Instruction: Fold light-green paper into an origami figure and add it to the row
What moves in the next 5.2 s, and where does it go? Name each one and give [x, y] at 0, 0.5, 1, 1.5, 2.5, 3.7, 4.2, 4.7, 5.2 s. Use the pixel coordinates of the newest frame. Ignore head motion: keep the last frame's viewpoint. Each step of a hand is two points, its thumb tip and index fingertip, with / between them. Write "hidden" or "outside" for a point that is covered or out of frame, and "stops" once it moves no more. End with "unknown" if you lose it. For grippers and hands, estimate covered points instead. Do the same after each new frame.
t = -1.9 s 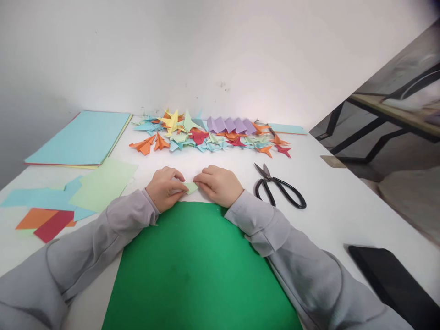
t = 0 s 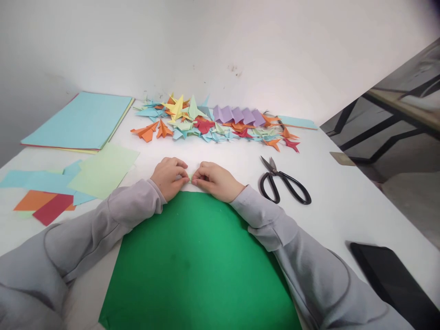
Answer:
left hand: [186, 178]/[186, 182] [186, 178]/[184, 182] [186, 179]/[184, 182] [187, 179]/[184, 182] [183, 176]/[185, 173] [188, 189]/[192, 183] [182, 189]/[187, 187] [179, 184]/[187, 172] [180, 183]/[187, 168]
right hand: [193, 182]/[193, 185] [193, 180]/[195, 184] [194, 181]/[195, 183] [190, 180]/[196, 180] [191, 182]/[197, 181] [193, 182]/[197, 181] [191, 183]/[195, 181] [206, 173]/[208, 165] [205, 176]/[200, 172]

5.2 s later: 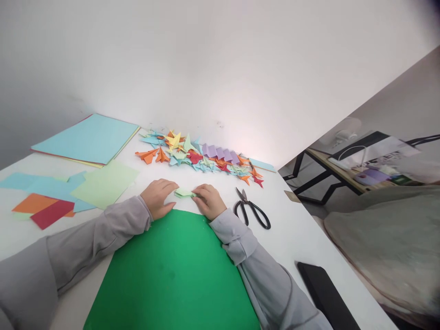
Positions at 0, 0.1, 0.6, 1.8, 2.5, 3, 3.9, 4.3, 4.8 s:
left hand: [173, 201]/[181, 189] [175, 199]/[181, 189] [174, 193]/[176, 198] [180, 202]/[180, 203] [179, 198]/[180, 198] [183, 194]/[184, 197] [188, 202]/[186, 194] [182, 198]/[187, 202] [181, 199]/[188, 200]
right hand: [193, 198]/[190, 194] [192, 197]/[189, 194] [190, 199]/[186, 197] [186, 203]/[184, 203] [189, 199]/[185, 197] [182, 203]/[182, 208] [187, 200]/[185, 202] stops

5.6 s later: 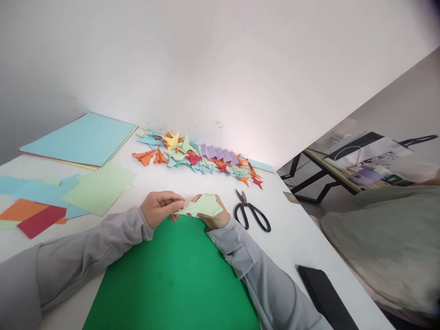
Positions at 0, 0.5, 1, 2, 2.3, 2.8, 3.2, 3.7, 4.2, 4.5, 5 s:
light-green origami airplane: [203, 206] [204, 201] [198, 210] [188, 223] [184, 228] [187, 222] [210, 197] [205, 201] [206, 200] [206, 200] [194, 198]
left hand: [184, 204]/[186, 204] [187, 208]/[184, 213] [186, 202]/[182, 206] [182, 202]/[186, 196] [183, 203]/[181, 209] [178, 188]/[177, 201] [184, 206]/[184, 200] [185, 205]/[180, 199] [184, 205]/[182, 205] [182, 204]/[180, 201] [179, 191]/[177, 188]
right hand: [196, 213]/[193, 206] [205, 208]/[200, 202] [204, 217]/[198, 213] [198, 227]/[188, 225] [192, 230]/[184, 228] [198, 228]/[188, 224] [202, 206]/[203, 197] [195, 204]/[199, 196] [198, 202]/[198, 196] [196, 200]/[198, 194] [188, 201]/[190, 196]

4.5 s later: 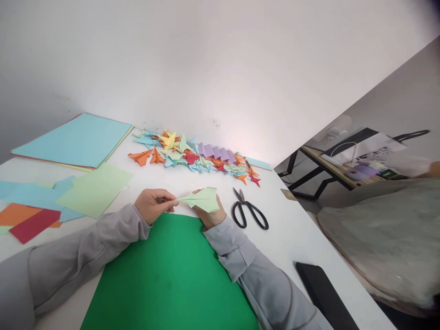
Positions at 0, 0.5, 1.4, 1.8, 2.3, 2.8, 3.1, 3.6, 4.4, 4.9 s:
light-green origami airplane: [202, 199] [191, 197] [163, 149] [157, 149] stops
light-green paper sheet: [95, 190] [95, 190] [95, 190] [95, 190] [95, 190] [95, 190] [95, 190] [93, 172] [193, 193] [189, 198]
left hand: [178, 204]/[176, 201] [175, 190]/[174, 188] [162, 178]/[162, 180] [165, 179]/[164, 182] [165, 182]/[164, 183] [172, 188]/[170, 189] [160, 188]/[159, 185] [130, 178]/[124, 178] [187, 183]/[182, 180] [181, 182]/[177, 182]
right hand: [192, 200]/[195, 193] [185, 201]/[187, 195] [168, 152]/[167, 153] [162, 150]/[162, 152] [181, 186]/[179, 182] [197, 206]/[185, 207] [201, 202]/[191, 201] [200, 204]/[189, 203] [196, 194]/[192, 191] [194, 197]/[192, 199]

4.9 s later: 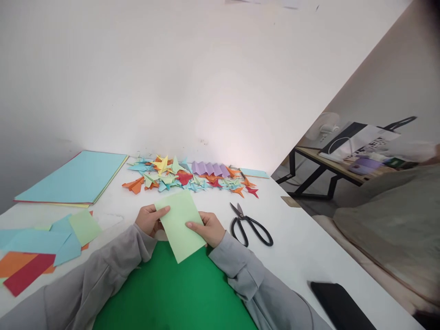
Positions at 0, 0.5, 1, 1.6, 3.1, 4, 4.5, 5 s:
light-green paper sheet: [181, 225] [181, 194] [186, 209] [181, 207] [185, 206] [185, 216] stops
left hand: [174, 208]/[171, 209] [168, 204]/[165, 203] [175, 212]/[166, 189] [181, 226]/[181, 205] [187, 231]/[194, 219] [192, 252]/[195, 236] [195, 256]/[194, 232] [195, 256]/[195, 233]
right hand: [187, 222]/[187, 224] [209, 199]/[208, 198] [205, 202]/[203, 206] [186, 233]/[183, 212] [194, 215]/[201, 227] [196, 224]/[191, 218] [196, 224]/[188, 215] [195, 226]/[187, 214]

